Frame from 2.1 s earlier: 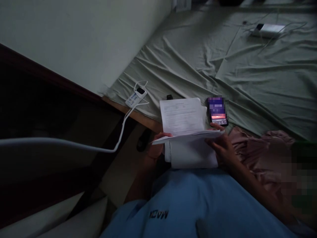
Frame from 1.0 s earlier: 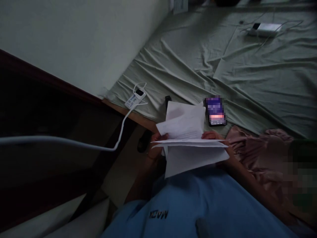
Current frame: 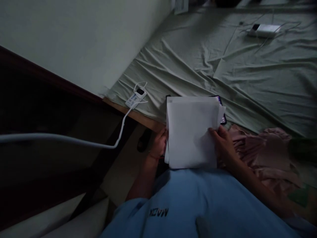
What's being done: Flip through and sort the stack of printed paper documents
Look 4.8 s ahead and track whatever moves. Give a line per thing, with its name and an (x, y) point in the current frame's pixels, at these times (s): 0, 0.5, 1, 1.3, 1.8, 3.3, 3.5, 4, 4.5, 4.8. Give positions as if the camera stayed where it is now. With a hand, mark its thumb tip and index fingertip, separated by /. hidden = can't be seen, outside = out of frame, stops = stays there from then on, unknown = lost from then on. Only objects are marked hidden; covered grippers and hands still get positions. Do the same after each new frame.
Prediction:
right hand: (210, 129)/(209, 129) (214, 129)/(214, 129) (214, 124)/(213, 126) (212, 124)/(212, 126) stops

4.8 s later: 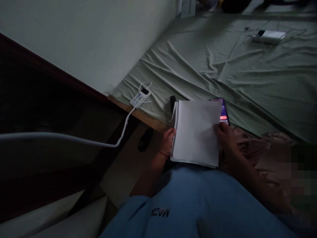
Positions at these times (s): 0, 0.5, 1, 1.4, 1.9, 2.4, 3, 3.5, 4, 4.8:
stack of white printed papers: (196, 133) (195, 133) (199, 133) (195, 133) (194, 134) (194, 136) (192, 136) (193, 137) (194, 138) (189, 137)
left hand: (177, 129)/(178, 133) (177, 129)/(177, 133) (177, 129)/(177, 133) (177, 129)/(177, 135) (178, 129)/(178, 134) (179, 133)/(177, 139) (178, 134)/(176, 140) (176, 120)/(178, 121) (176, 120)/(178, 122) (172, 115)/(173, 116)
right hand: (215, 126)/(215, 129) (214, 126)/(214, 129) (221, 126)/(219, 129) (213, 127)/(212, 129) (212, 127)/(211, 129) (214, 124)/(215, 113) (184, 104)/(182, 107) (180, 107)/(181, 111) (179, 110)/(178, 111) (181, 102)/(181, 106)

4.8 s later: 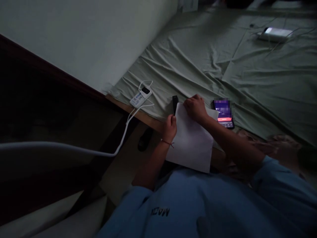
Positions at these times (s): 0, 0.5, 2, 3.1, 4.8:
stack of white printed papers: (192, 139) (192, 140) (191, 146) (195, 145) (191, 147)
left hand: (174, 116)/(176, 117) (176, 119)/(177, 122) (175, 133)/(178, 135) (175, 150)/(177, 154) (172, 158)/(176, 160)
right hand: (184, 102)/(184, 107) (185, 104)/(184, 108) (183, 112)/(184, 115) (187, 112)/(187, 114) (227, 123)/(222, 119)

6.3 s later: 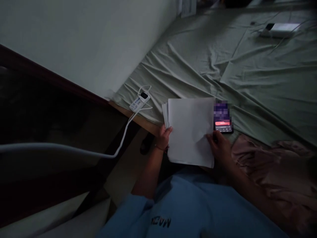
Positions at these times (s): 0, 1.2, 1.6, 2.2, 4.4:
stack of white printed papers: (190, 132) (182, 128) (188, 130) (191, 136) (194, 139)
right hand: (206, 136)/(209, 138) (230, 130)/(229, 130) unknown

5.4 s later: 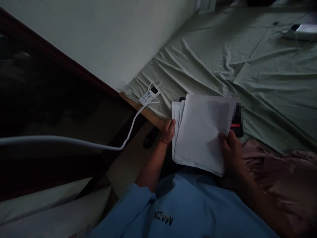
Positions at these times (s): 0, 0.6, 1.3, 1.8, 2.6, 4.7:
stack of white printed papers: (202, 134) (202, 133) (200, 133) (200, 133) (200, 133) (196, 138)
right hand: (220, 135)/(220, 134) (219, 135)/(219, 134) (219, 134)/(219, 134) (218, 134)/(218, 133) (217, 134)/(217, 134) (213, 135)/(209, 133)

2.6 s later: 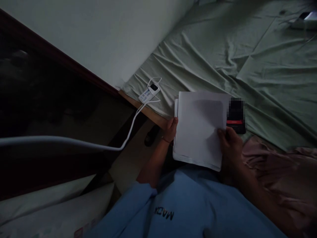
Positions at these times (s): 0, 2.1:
right hand: (219, 131)/(218, 131) (215, 133)/(211, 130)

